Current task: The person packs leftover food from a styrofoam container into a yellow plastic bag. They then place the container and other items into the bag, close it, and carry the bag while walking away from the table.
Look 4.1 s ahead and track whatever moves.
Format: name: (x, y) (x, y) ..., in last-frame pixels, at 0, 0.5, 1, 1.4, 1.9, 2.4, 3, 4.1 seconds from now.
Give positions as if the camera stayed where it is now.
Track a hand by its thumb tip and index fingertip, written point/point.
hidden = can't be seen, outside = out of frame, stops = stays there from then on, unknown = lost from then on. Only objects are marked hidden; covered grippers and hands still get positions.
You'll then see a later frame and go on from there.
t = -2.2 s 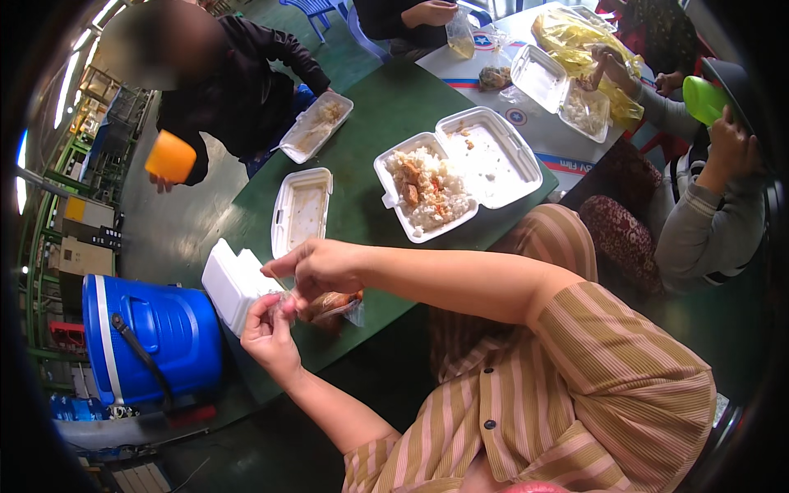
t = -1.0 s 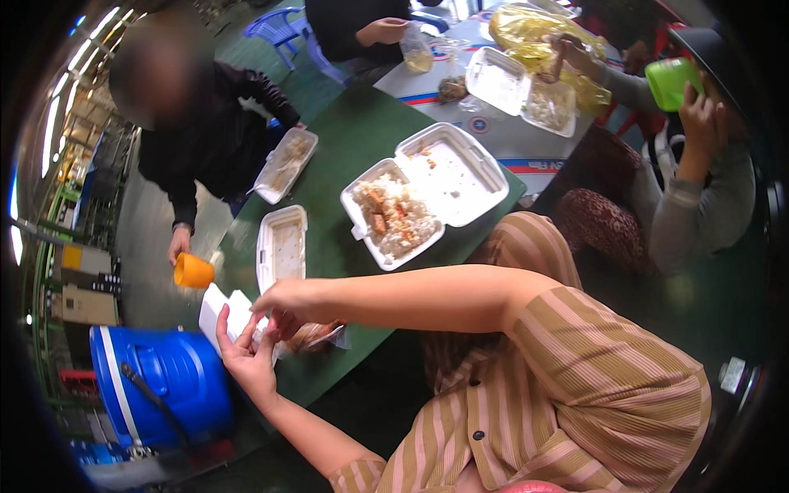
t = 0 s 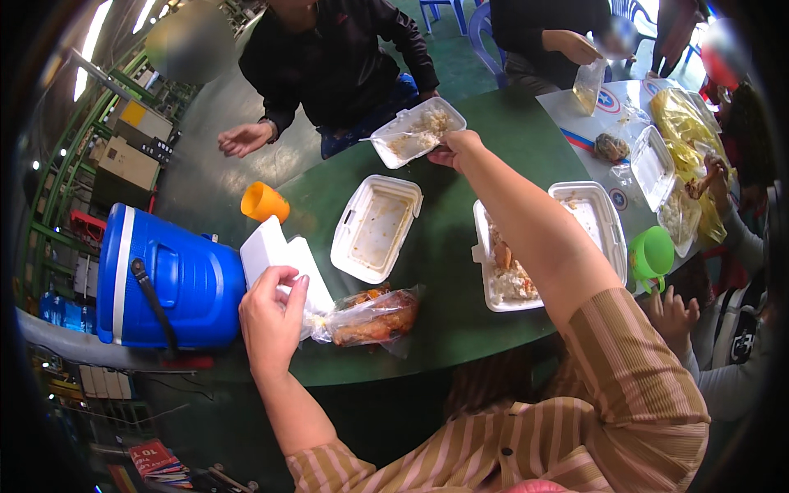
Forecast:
white styrofoam tray: (418, 132) (411, 123) (470, 105) (522, 92) (580, 151) (571, 168) (557, 180) (606, 187)
white plastic spoon: (391, 137) (391, 137) (391, 137) (391, 137) (550, 171) (539, 190) (557, 133) (565, 181)
left hand: (302, 281)/(294, 278) (370, 148)/(366, 157) (398, 173)/(405, 166) (395, 159)/(398, 156) (497, 218)/(513, 221) (528, 198)/(515, 188) (528, 144)/(540, 136) (537, 192)/(561, 173)
right hand: (439, 135)/(441, 139) (439, 126)/(451, 128) (500, 106)/(501, 100) (563, 100)/(560, 100) (617, 160)/(608, 131) (603, 173)/(596, 142) (593, 181)/(582, 144) (628, 188)/(622, 143)

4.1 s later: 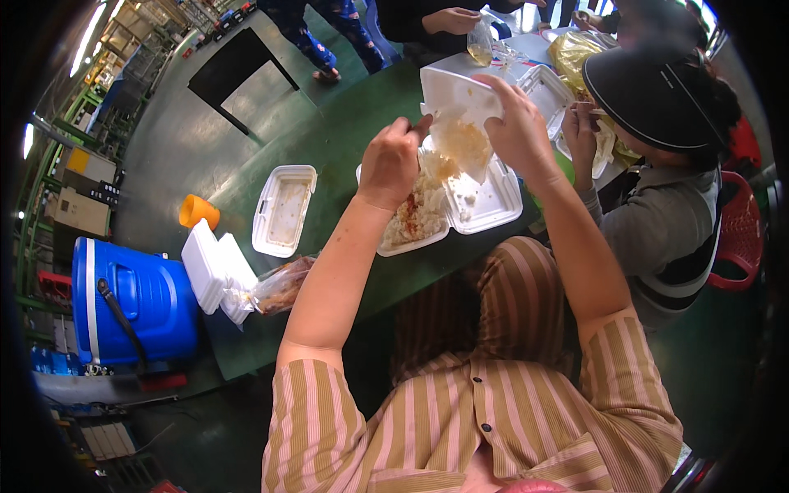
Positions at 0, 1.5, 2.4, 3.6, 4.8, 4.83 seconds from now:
white styrofoam tray: (462, 121) (455, 126) (448, 113) (444, 112) (275, 198) (275, 198)
white plastic spoon: (432, 128) hidden hidden (278, 226) stops
left hand: (409, 144)/(429, 123) (421, 162)/(445, 135) (397, 159)/(418, 134) (397, 121)/(389, 99) (389, 277)/(378, 272) (387, 277)/(376, 272)
right hand: (497, 119)/(480, 81) (507, 139)/(475, 96) (501, 121)/(469, 75) (477, 111)/(471, 91) (499, 164)/(513, 128) (500, 164)/(512, 128)

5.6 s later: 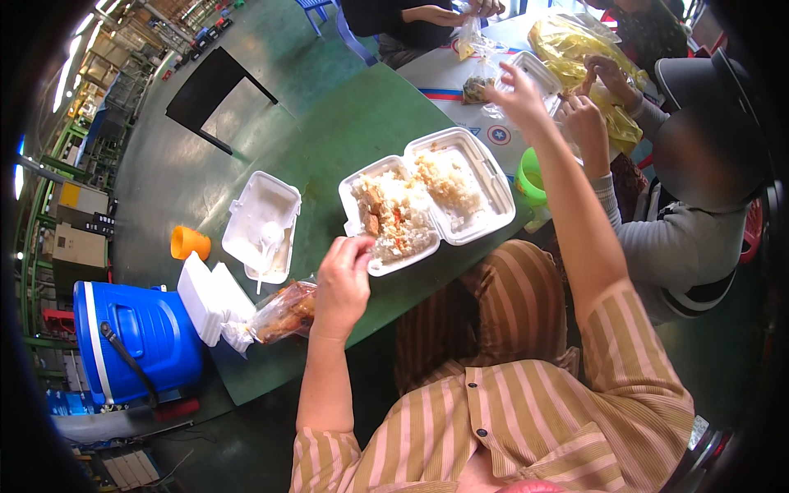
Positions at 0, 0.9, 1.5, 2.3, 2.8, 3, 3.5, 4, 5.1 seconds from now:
white hinged styrofoam box of rice: (427, 200) (427, 200) (427, 200) (427, 195) (390, 213) (390, 216) (394, 134) (437, 180) (445, 191)
small clear bag of brown food: (477, 90) (331, 111) (306, 215) stops
left hand: (368, 256)/(364, 247) (352, 276)/(346, 267) (350, 261)/(349, 249) (348, 235)/(357, 233) (339, 226)/(355, 230) (344, 223)/(355, 224) (347, 171)/(356, 170) (361, 227)/(361, 233) (386, 164)/(388, 169)
right hand: (486, 93)/(504, 66) (329, 29)/(334, 28) (389, 148)/(407, 96) (473, 94)/(464, 115) (392, 194)/(401, 147) (383, 206)/(415, 153) (399, 90)/(392, 105) (435, 150)/(446, 148) (425, 213)/(452, 140)

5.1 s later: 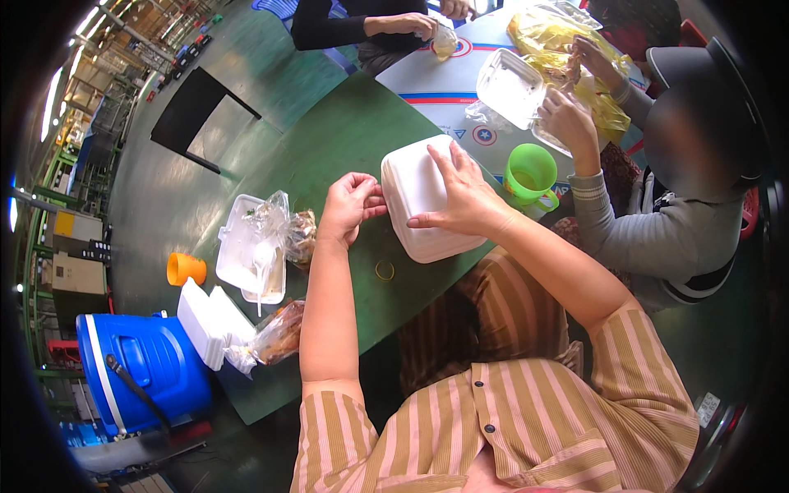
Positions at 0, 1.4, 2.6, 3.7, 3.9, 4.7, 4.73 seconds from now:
white hinged styrofoam box of rice: (432, 200) (422, 201) (433, 175) (424, 188) (424, 188) (415, 192) (416, 194)
left hand: (371, 176)/(373, 181) (370, 171)/(365, 170) (474, 247)/(477, 239) (368, 193)/(369, 194) (378, 195)/(369, 187) (373, 266)/(371, 263) (372, 264)/(371, 263)
right hand: (413, 224)/(435, 146) (460, 267)/(444, 162) (460, 210)/(455, 132) (429, 199)/(436, 145) (431, 194)/(442, 161) (438, 183)/(421, 180) (437, 186)/(421, 183)

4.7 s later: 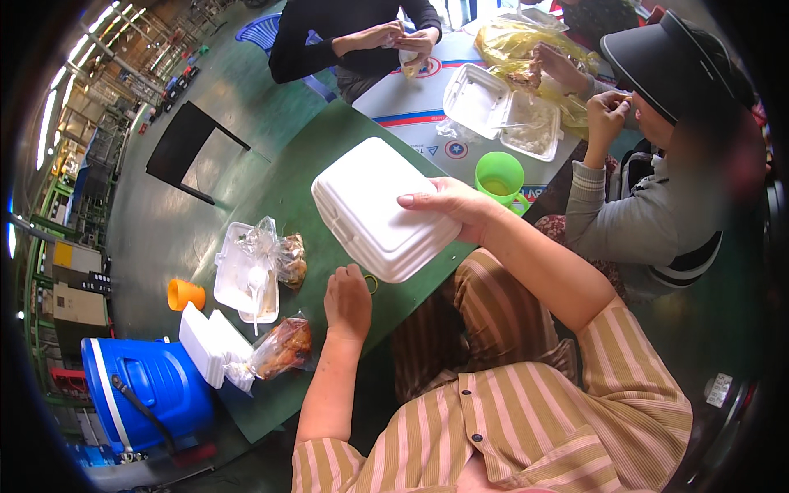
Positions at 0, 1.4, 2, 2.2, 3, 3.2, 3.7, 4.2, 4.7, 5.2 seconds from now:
white hinged styrofoam box of rice: (385, 208) (376, 233) (393, 210) (388, 228) (369, 228) (373, 237) (376, 234) (365, 217) (346, 255) (346, 259)
yellow rubber band: (370, 285) hidden hidden hidden hidden hidden (389, 182) (351, 206) (349, 243) hidden
left hand: (358, 280)/(357, 279) (349, 213)/(358, 198) (366, 214)/(376, 197) (362, 205)/(376, 191) (346, 217)/(361, 202) (330, 214)/(342, 195) (301, 249)/(282, 224) (324, 242)/(314, 220) (332, 263)/(299, 240) (395, 204)/(389, 174)
right hand: (403, 199)/(392, 198) (397, 202)/(391, 215) (411, 186)/(402, 197) (408, 195)/(397, 209) (398, 198)/(385, 213) (399, 206)/(387, 221) (389, 206)/(390, 188) (372, 208)/(367, 181) (388, 228)/(398, 227) (437, 284)/(442, 260)

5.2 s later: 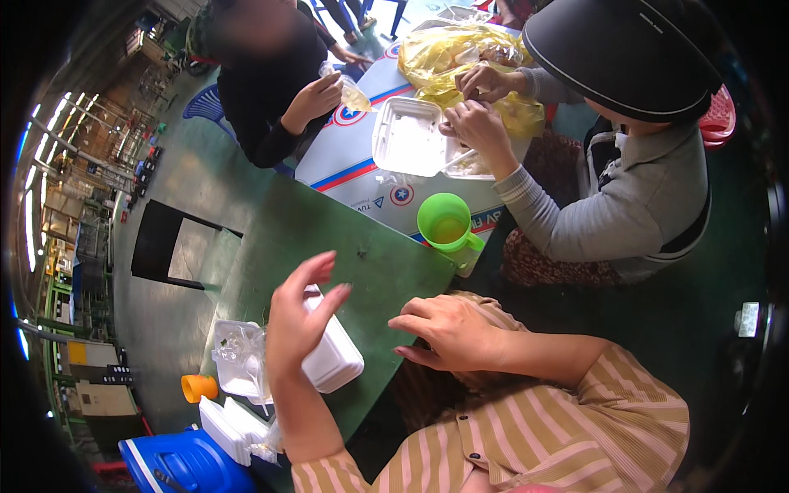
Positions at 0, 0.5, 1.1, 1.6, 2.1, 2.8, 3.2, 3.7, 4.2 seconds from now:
crumpled clear plastic wrapper: (388, 179) (387, 172) (271, 211) (245, 350) (245, 350) hidden hidden hidden hidden
left hand: (337, 290)/(326, 258) (392, 177)/(378, 157) (234, 232)/(230, 221) (232, 378)/(210, 366) (320, 259)/(324, 259) (285, 330)/(290, 322) (284, 324)/(288, 315) (309, 284)/(299, 262) (428, 91)/(422, 78)
right hand: (401, 353)/(399, 329) (401, 350)/(398, 327) (408, 331)/(398, 314) (406, 326)/(401, 309) (405, 327)/(404, 310) (402, 331)/(399, 314) (400, 333)/(403, 315) (399, 339)/(402, 321) (409, 342)/(408, 320)

